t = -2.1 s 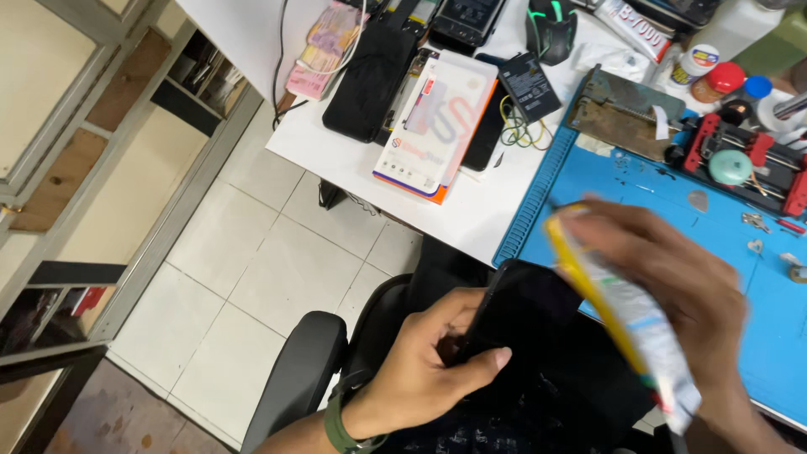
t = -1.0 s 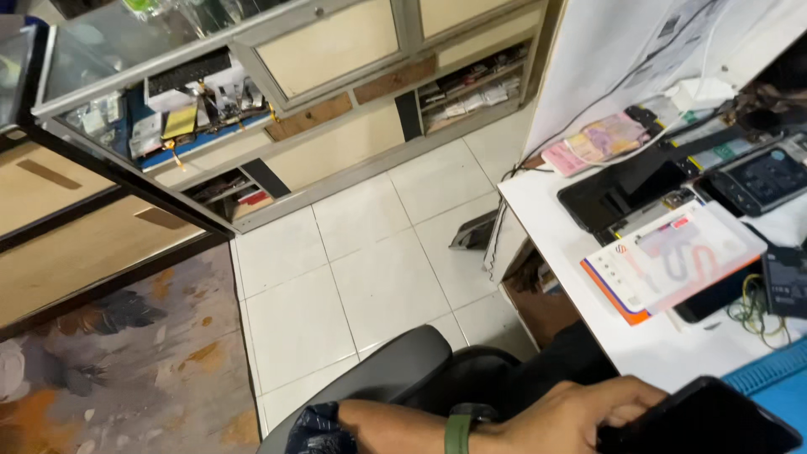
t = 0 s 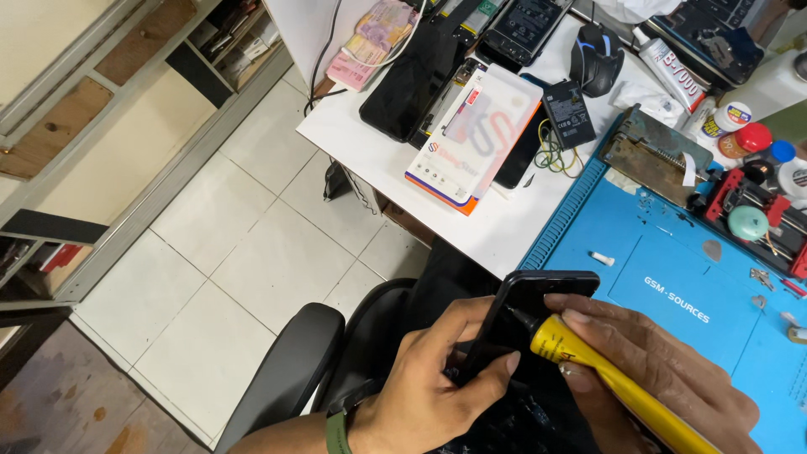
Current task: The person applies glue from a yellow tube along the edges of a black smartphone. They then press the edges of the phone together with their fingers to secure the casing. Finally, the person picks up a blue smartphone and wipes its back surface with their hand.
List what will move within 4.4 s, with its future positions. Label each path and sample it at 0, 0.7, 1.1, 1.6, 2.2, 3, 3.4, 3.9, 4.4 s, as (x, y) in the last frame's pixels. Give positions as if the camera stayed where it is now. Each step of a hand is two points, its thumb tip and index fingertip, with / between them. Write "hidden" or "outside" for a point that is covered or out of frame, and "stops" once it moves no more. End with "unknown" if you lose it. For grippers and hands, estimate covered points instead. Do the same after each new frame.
black smartphone: (520, 318) (521, 319) (518, 319) (520, 321) (520, 328) (526, 336) (528, 337) (524, 340) (518, 347)
yellow glue tube: (620, 388) (617, 388) (620, 389) (618, 392) (637, 400) (681, 405) (687, 413) (676, 413) (776, 445)
left hand: (516, 365)/(512, 312) (515, 367)/(512, 315) (515, 369)/(511, 316) (516, 369)/(513, 318) (520, 374)/(518, 321) (522, 378)/(518, 326) (522, 380)/(519, 327) (525, 381)/(519, 328) (522, 385)/(511, 333)
right hand: (572, 363)/(565, 319) (568, 361)/(563, 317) (571, 360)/(566, 317) (570, 366)/(574, 318) (590, 372)/(591, 322) (628, 363)/(622, 322) (631, 369)/(622, 326) (628, 376)/(621, 327) (706, 374)/(689, 333)

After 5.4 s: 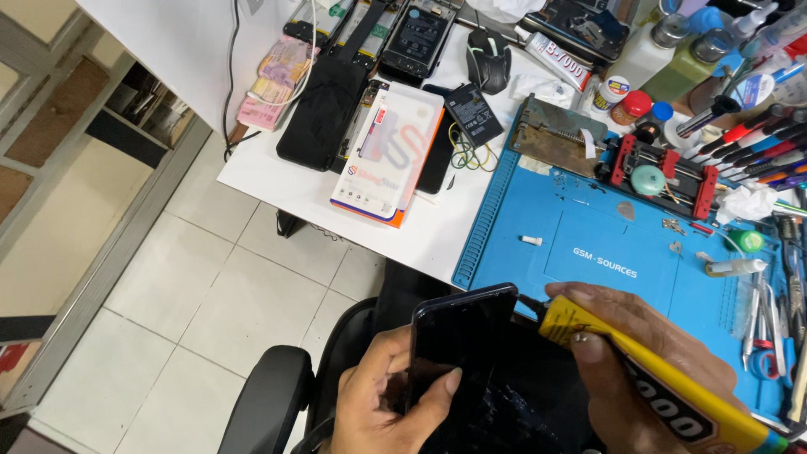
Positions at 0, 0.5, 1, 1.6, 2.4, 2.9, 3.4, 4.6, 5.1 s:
black smartphone: (459, 347) (458, 346) (458, 344) (444, 316) (564, 296) (552, 299) stops
yellow glue tube: (649, 378) (631, 376) (652, 377) (723, 394) outside outside outside outside (608, 290)
small white glue cap: (531, 240) (531, 240) (531, 240) (531, 240) (531, 240) (531, 240) (530, 234) (377, 237) hidden
left hand: (461, 385)/(442, 337) (460, 385)/(440, 340) (459, 385)/(438, 338) (453, 341)/(425, 303) (604, 351)/(535, 311) (536, 223)/(537, 222) (529, 249)/(525, 238) (386, 251)/(376, 244) (459, 234)/(471, 206)
right hand: (583, 328)/(567, 300) (572, 332)/(555, 303) (585, 326)/(573, 297) (663, 356)/(635, 333) (804, 336)/(788, 319) (799, 288)/outside outside outside/(506, 418) (583, 270)/(597, 238)

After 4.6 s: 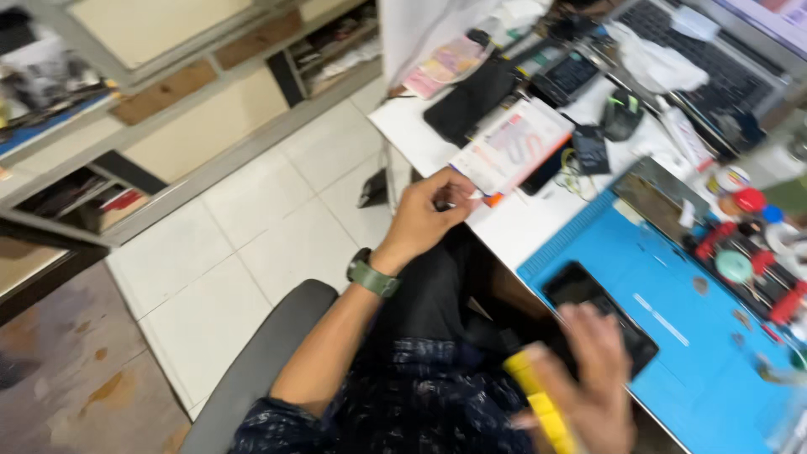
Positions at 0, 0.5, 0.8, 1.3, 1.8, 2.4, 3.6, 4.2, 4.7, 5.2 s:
yellow glue tube: (542, 404) (677, 314) (762, 343) outside (708, 289) (694, 248) (674, 233) (703, 227) (625, 243) (637, 247)
small white glue cap: (477, 195) hidden hidden hidden (548, 204) (563, 214) (548, 211) (580, 234) (627, 259) (676, 286)
left hand: (477, 211)/(473, 201) (536, 230)/(557, 210) (610, 243)/(643, 235) (608, 211)/(618, 191) (543, 208)/(551, 205) (554, 224)/(552, 222) (539, 217)/(539, 214) (575, 236)/(576, 240) (558, 271)/(546, 243) (577, 306)/(556, 274)
right hand: (534, 422)/(539, 356) (640, 292)/(665, 269) (735, 314)/(713, 298) (798, 282)/(768, 271) (688, 285)/(713, 244) (630, 232)/(615, 222) (613, 222)/(599, 219) (613, 233)/(600, 232) (621, 282)/(656, 274) (610, 363)/(642, 321)

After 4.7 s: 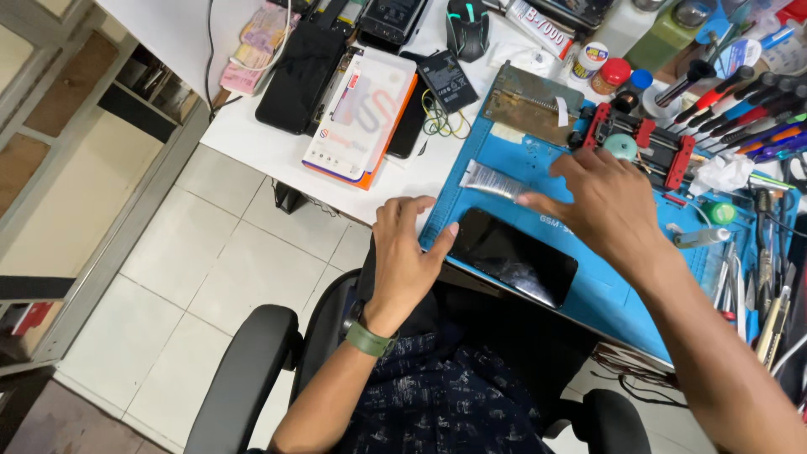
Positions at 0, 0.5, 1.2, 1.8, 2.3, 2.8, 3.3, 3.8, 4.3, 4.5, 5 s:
black smartphone: (512, 256) (516, 261) (512, 262) (487, 282) (496, 287) (488, 289) (539, 279) (538, 278) (529, 271) (531, 270) (514, 267)
small white glue cap: (515, 207) (564, 215) stops
left hand: (455, 234)/(435, 207) (494, 254)/(463, 230) (520, 271)/(505, 237) (513, 300)/(502, 265) (514, 303)/(502, 267) (508, 306)/(493, 268) (479, 300)/(467, 263) (477, 308)/(450, 270) (474, 296)/(445, 259) (476, 297)/(446, 263) (464, 292)/(432, 259)
right hand: (524, 217)/(557, 193) (542, 297)/(563, 241) (545, 363)/(606, 311) (532, 361)/(576, 348) (575, 381)/(687, 377) (559, 383)/(586, 350) (453, 381)/(475, 323) (494, 384)/(498, 326) (549, 357)/(586, 331) (501, 336)/(525, 304) (561, 333)/(595, 302)

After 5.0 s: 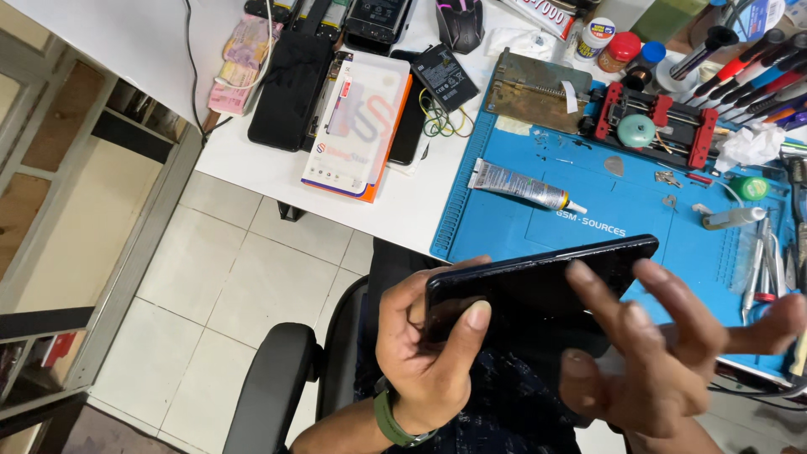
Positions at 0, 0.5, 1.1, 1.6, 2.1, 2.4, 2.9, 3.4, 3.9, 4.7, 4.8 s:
black smartphone: (535, 294) (528, 299) (515, 314) (497, 308) (498, 277) (466, 293) (542, 342) (535, 328) (535, 332) (478, 309) (476, 307)
left hand: (481, 315)/(443, 283) (464, 331)/(414, 296) (455, 340)/(405, 314) (439, 339)/(388, 312) (431, 357)/(392, 297) (411, 325)/(358, 300) (511, 390)/(507, 297) (529, 356)/(511, 301) (526, 365)/(508, 309) (484, 346)/(453, 293) (479, 342)/(455, 291)
right hand: (590, 350)/(626, 319) (540, 380)/(546, 343) (622, 400)/(638, 368) (692, 384)/(736, 292) (457, 356)/(422, 349) (601, 299)/(635, 264) (604, 309)/(627, 195) (542, 395)/(575, 330) outside/(595, 363) (529, 374)/(522, 309) (567, 327)/(575, 281)

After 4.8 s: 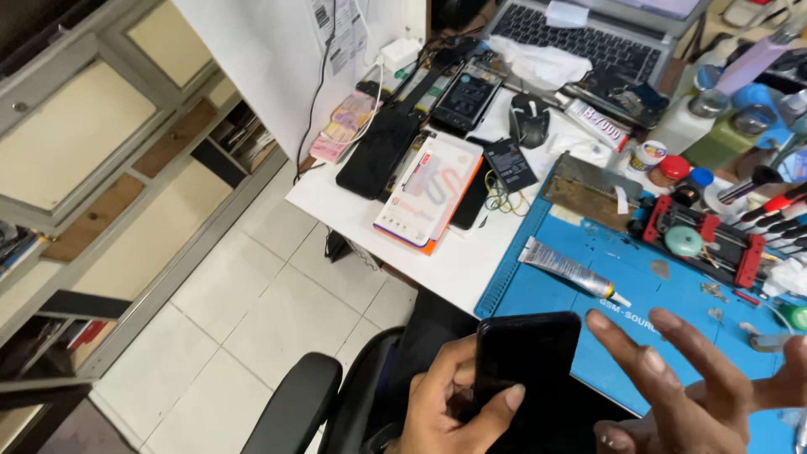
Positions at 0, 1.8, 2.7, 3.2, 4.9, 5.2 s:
black smartphone: (522, 368) (512, 355) (546, 364) (529, 371) (440, 346) (420, 326)
left hand: (521, 402)/(503, 349) (479, 381)/(454, 344) (500, 394)/(473, 353) (489, 399)/(461, 362) (410, 372)/(393, 349) (389, 358)/(363, 326)
right hand: (613, 400)/(627, 352) (529, 417)/(547, 386) outside/(527, 391) outside/(551, 393) unknown

